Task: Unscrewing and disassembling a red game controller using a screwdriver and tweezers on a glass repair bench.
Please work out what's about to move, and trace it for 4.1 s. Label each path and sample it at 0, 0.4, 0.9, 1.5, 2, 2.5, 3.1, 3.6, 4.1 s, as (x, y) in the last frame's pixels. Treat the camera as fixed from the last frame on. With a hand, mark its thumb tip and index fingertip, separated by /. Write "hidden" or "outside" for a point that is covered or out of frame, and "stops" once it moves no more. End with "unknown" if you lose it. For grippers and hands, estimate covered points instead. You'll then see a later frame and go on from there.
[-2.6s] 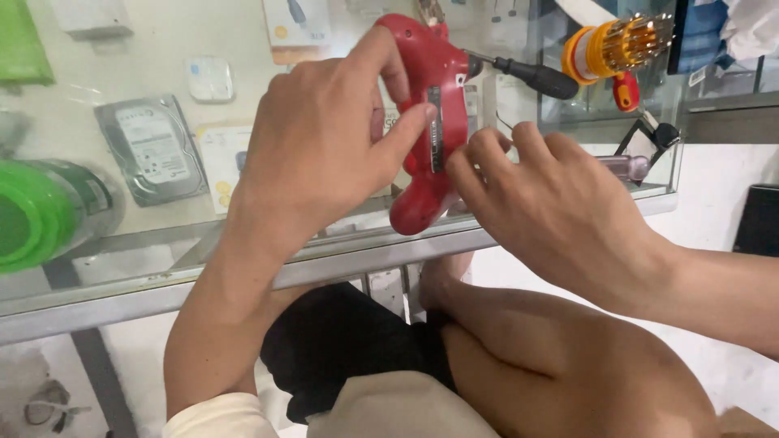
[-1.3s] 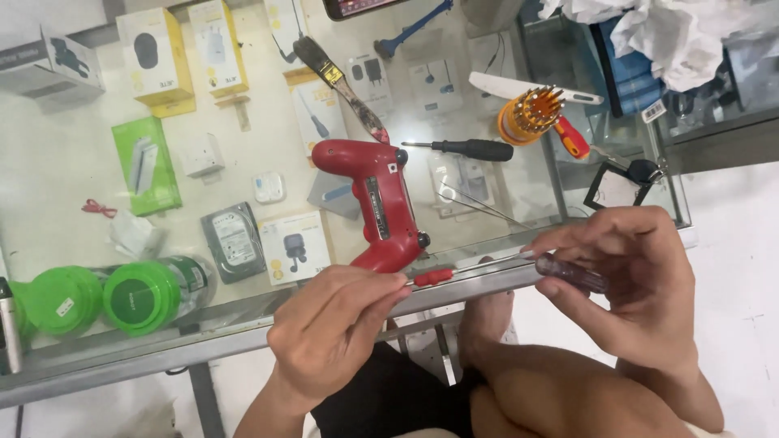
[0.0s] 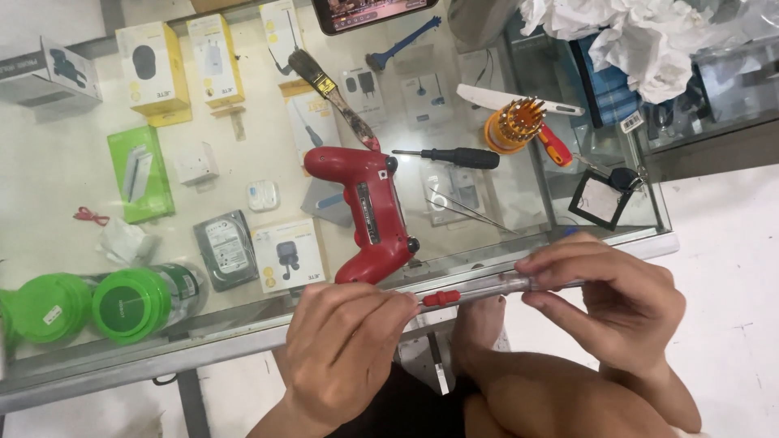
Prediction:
clear purple screwdriver handle: (542, 282) (493, 289) (494, 300) (487, 306) (478, 313) (484, 309) (467, 310) (470, 307) (472, 305)
screwdriver shaft with red collar: (441, 298) (450, 302) (466, 317) (455, 335) (449, 335) (452, 318) (451, 315) (446, 319) (446, 310)
left hand: (412, 299)/(409, 302) (430, 304)/(428, 308) (453, 322)/(445, 329) (460, 330)/(453, 322) (455, 329)/(444, 325) (447, 321)/(447, 306) (432, 324)/(439, 317) (429, 316)/(432, 316) (421, 319)/(419, 320)
right hand: (523, 299)/(544, 281) (494, 301)/(494, 287) (504, 302)/(478, 290) (494, 309)/(475, 298) (491, 319)/(473, 298) (477, 321)/(476, 298) (464, 323)/(454, 308) (450, 317)/(444, 311) (454, 326)/(446, 299)

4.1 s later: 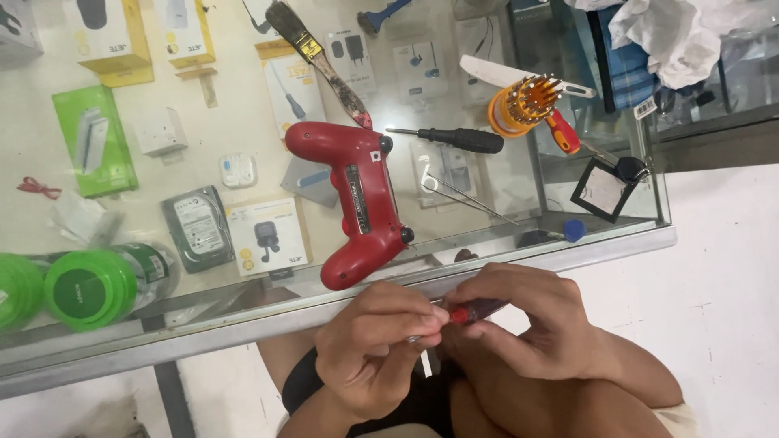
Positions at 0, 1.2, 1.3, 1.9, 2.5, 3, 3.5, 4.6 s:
red game controller: (362, 200) (362, 200) (362, 200) (362, 200) (353, 192) (355, 190) (349, 191) (334, 201)
clear purple screwdriver handle: (484, 308) (473, 293) (474, 294) hidden hidden hidden hidden hidden
screwdriver shaft with red collar: (458, 315) (446, 296) (447, 297) (471, 234) (403, 215) (398, 217) (403, 220) (382, 220)
left hand: (431, 327)/(430, 329) (477, 329)/(454, 272) (479, 334)/(455, 273) (379, 299)/(350, 265) (380, 265)/(333, 220) (374, 260)/(337, 231) (366, 261)/(336, 236) (349, 257)/(334, 247)
right hand: (464, 332)/(454, 299) (457, 303)/(443, 285) (459, 302)/(445, 286) (476, 240)/(469, 232) (435, 194)/(432, 211) (421, 202)/(431, 210) (429, 203)/(429, 218) (417, 204)/(418, 232)

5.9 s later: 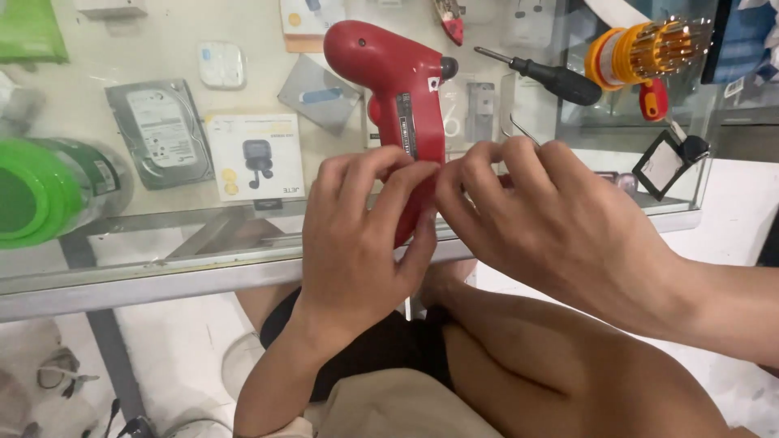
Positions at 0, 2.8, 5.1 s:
red game controller: (405, 125) (438, 106) (421, 140)
left hand: (431, 203)/(434, 169) (455, 177)/(461, 188) (376, 332)/(379, 305)
right hand: (484, 179)/(481, 167) (645, 214)/(669, 210) unknown

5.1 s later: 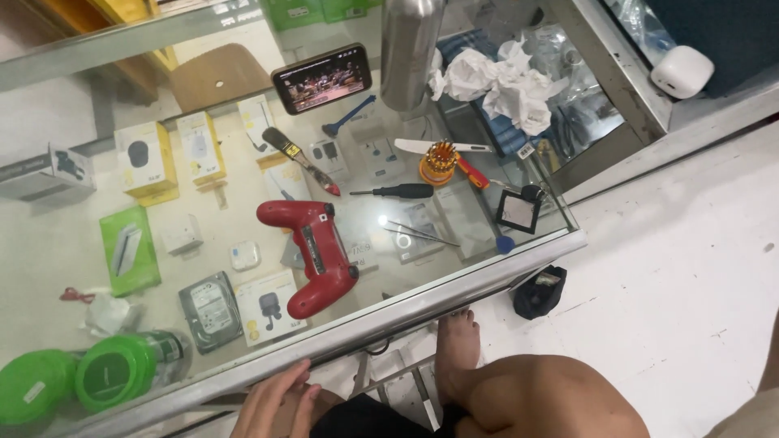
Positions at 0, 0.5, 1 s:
black screwdriver: (399, 191) (399, 191) (378, 202)
left hand: (315, 384)/(310, 360) (285, 317)/(260, 295) (339, 298)/(285, 267)

